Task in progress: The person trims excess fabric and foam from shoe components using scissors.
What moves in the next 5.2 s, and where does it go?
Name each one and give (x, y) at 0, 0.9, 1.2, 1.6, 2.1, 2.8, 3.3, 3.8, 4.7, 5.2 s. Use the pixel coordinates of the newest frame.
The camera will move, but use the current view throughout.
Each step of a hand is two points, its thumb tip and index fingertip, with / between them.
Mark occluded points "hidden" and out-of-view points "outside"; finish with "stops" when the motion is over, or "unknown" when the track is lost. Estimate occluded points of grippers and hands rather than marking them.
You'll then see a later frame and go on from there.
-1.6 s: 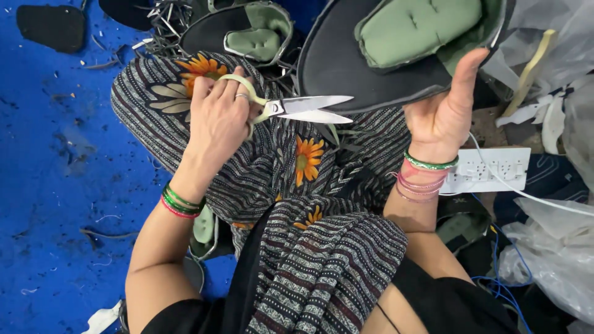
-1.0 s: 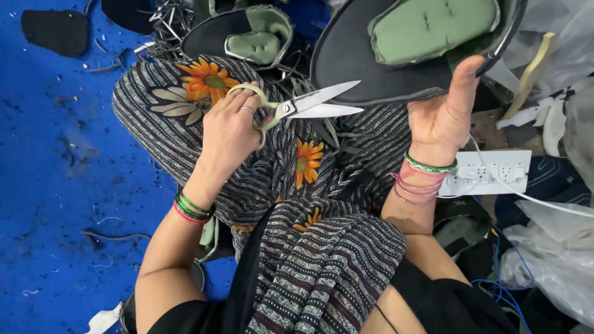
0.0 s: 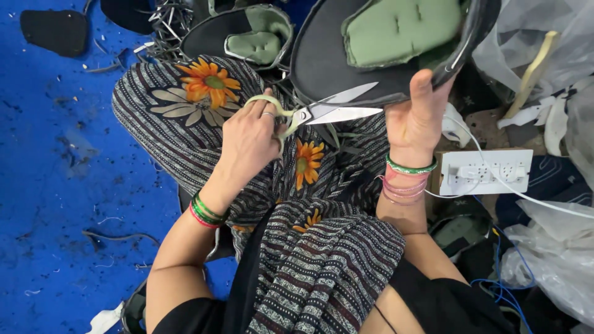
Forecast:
large scissors with pale yellow handles: (304, 115) (317, 119) (322, 125) (315, 127) (222, 93) (298, 142) (322, 151) stops
black shoe upper with green lining: (392, 39) (380, 40) (366, 42) (371, 43) (365, 68) (391, 50) (366, 57) (368, 53) (346, 66) (346, 68)
left hand: (279, 126)/(272, 110) (280, 131)/(281, 122) (286, 137)/(287, 127) (283, 136)/(281, 133) (279, 114)/(249, 134) (285, 170)/(272, 160) (297, 178)/(283, 168) (307, 178)/(297, 170) (309, 181)/(303, 162) (297, 177)/(295, 167)
right hand: (424, 80)/(452, 32) (412, 78)/(424, 47) (410, 78)/(404, 59) (423, 75)/(426, 42) (433, 83)/(419, 39) (448, 100)/(455, 61) (426, 99)/(427, 70) (413, 113)/(426, 66) (377, 116)/(401, 81) (416, 86)/(403, 61)

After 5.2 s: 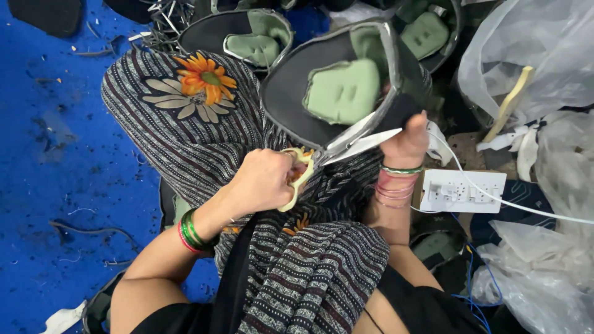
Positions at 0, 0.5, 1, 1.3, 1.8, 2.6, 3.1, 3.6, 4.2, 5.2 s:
large scissors with pale yellow handles: (319, 158) (320, 151) (297, 156) (316, 156) (313, 161) (312, 158) (310, 160) (301, 152) (308, 150) (311, 140)
black shoe upper with green lining: (345, 85) (354, 71) (387, 61) (366, 67) (364, 67) (353, 75) (357, 69) (355, 67) (335, 74) (374, 57)
left hand: (292, 184)/(291, 174) (297, 178)/(287, 164) (273, 182)/(268, 170) (286, 179)/(286, 174) (287, 193)/(283, 185) (305, 188)/(294, 186) (291, 200)/(290, 188) (289, 189)/(286, 184) (296, 182)/(290, 174) (290, 170)/(285, 164)
right hand: (408, 108)/(396, 85) (406, 120)/(410, 90) (420, 126)/(406, 64) (405, 136)/(397, 79) (394, 137)/(385, 69) (405, 142)/(382, 68) (397, 126)/(396, 76) (392, 113)/(379, 81) (391, 106)/(369, 87) (387, 110)/(398, 82)

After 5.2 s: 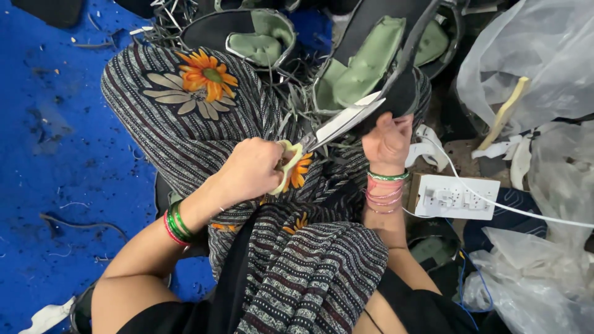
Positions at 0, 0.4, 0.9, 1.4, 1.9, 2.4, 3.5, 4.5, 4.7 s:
large scissors with pale yellow handles: (309, 142) (311, 142) (307, 150) (304, 146) (304, 143) (316, 158) (312, 148) (286, 123) (280, 121)
black shoe upper with green lining: (373, 63) (372, 67) (382, 63) (389, 62) (375, 67) (363, 74) (363, 82) (340, 79) (343, 75)
left hand: (287, 171)/(283, 165) (303, 172)/(284, 169) (294, 184)/(286, 171) (297, 177)/(290, 173) (297, 173)/(286, 170) (310, 204)/(312, 192) (306, 193)/(311, 183) (292, 172)/(301, 165) (284, 170)/(291, 171)
right hand: (384, 115)/(395, 89) (365, 125)/(382, 88) (375, 131)/(394, 86) (366, 131)/(391, 88) (369, 138)/(383, 91) (368, 132)/(383, 90) (347, 148)/(358, 110) (337, 150)/(351, 124) (341, 147)/(353, 124)

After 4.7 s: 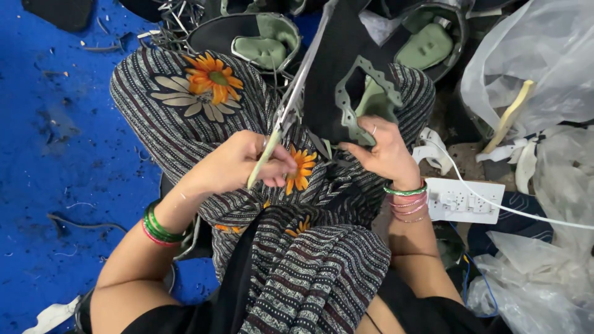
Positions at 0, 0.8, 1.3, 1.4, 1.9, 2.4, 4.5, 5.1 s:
large scissors with pale yellow handles: (282, 122) (263, 120) (253, 74) (280, 80) (268, 62) (312, 161) (225, 97) (254, 108)
black shoe upper with green lining: (345, 76) (366, 84) (381, 90) (378, 94) (338, 66) (361, 72) hidden hidden
black shoe upper with green lining: (424, 44) (424, 44) (424, 44) (424, 44) (424, 44) (424, 44) (424, 44) (442, 25)
left hand: (286, 170)/(293, 171) (248, 169)/(259, 173) (284, 126)/(281, 109) (306, 129)/(301, 107) (306, 93)/(301, 104) (296, 200)/(298, 186) (259, 117)/(248, 98) (281, 133)/(274, 117)
right hand: (344, 148)/(356, 125) (374, 139)/(364, 129) (400, 141)/(385, 114) (401, 136)/(384, 110) (392, 128)/(380, 100) (375, 144)/(398, 99) outside (463, 35)/(479, 21)

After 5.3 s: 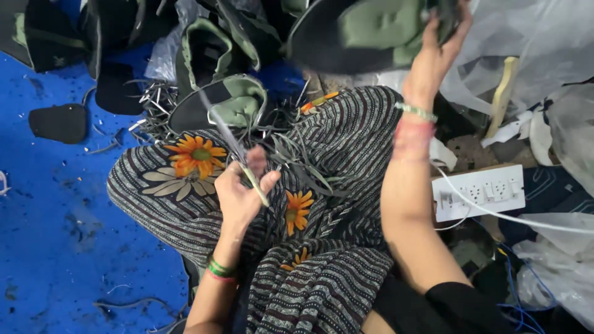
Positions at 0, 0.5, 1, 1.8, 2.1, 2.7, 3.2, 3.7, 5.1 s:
large scissors with pale yellow handles: (240, 156) (230, 137) (269, 194) (293, 197) (296, 193) (302, 191) (306, 180) (299, 176) (306, 185)
black shoe upper with green lining: (376, 28) (295, 181) (337, 121) (322, 121) (319, 113) (324, 104) (328, 100) (364, 77) (342, 91)
left hand: (277, 172)/(257, 150) (258, 150)/(249, 150) (277, 224)/(262, 206) (278, 227)/(272, 219) (284, 228)/(271, 212) (292, 226)/(274, 210) (284, 210)/(275, 191) (282, 205)/(279, 196) (293, 216)/(280, 212)
right hand: (431, 23)/(456, 3) (337, 170)/(325, 115) (389, 146)/(387, 105) (383, 161)/(380, 109) (383, 160)/(381, 108) (393, 154)/(393, 102) (408, 144)/(397, 95) (423, 140)/(425, 84) (407, 144)/(409, 96)

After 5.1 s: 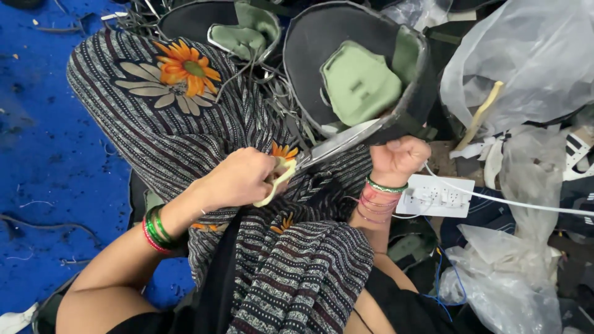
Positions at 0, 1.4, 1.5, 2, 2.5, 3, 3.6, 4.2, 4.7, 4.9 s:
large scissors with pale yellow handles: (303, 160) (298, 158) (296, 159) (298, 153) (302, 152) (299, 163) (298, 159) (303, 150) (309, 146) (306, 144)
black shoe upper with green lining: (360, 76) (366, 71) (359, 73) (371, 66) (367, 66) (366, 74) (365, 75) (360, 77) stops
left hand: (284, 188)/(269, 182) (278, 189)/(271, 178) (271, 190)/(267, 178) (287, 184)/(276, 178) (292, 183)/(276, 178) (280, 199)/(271, 186) (282, 192)/(275, 183) (279, 183)/(273, 174) (276, 179)/(281, 164) (276, 177)/(280, 167)
right hand: (403, 143)/(416, 99) (393, 143)/(416, 98) (395, 144)/(412, 101) (390, 140)/(416, 97) (386, 151)/(414, 90) (414, 129)/(402, 80) (402, 123)/(397, 87) (379, 133)/(389, 100) (373, 135)/(386, 101) (370, 134)/(380, 105)

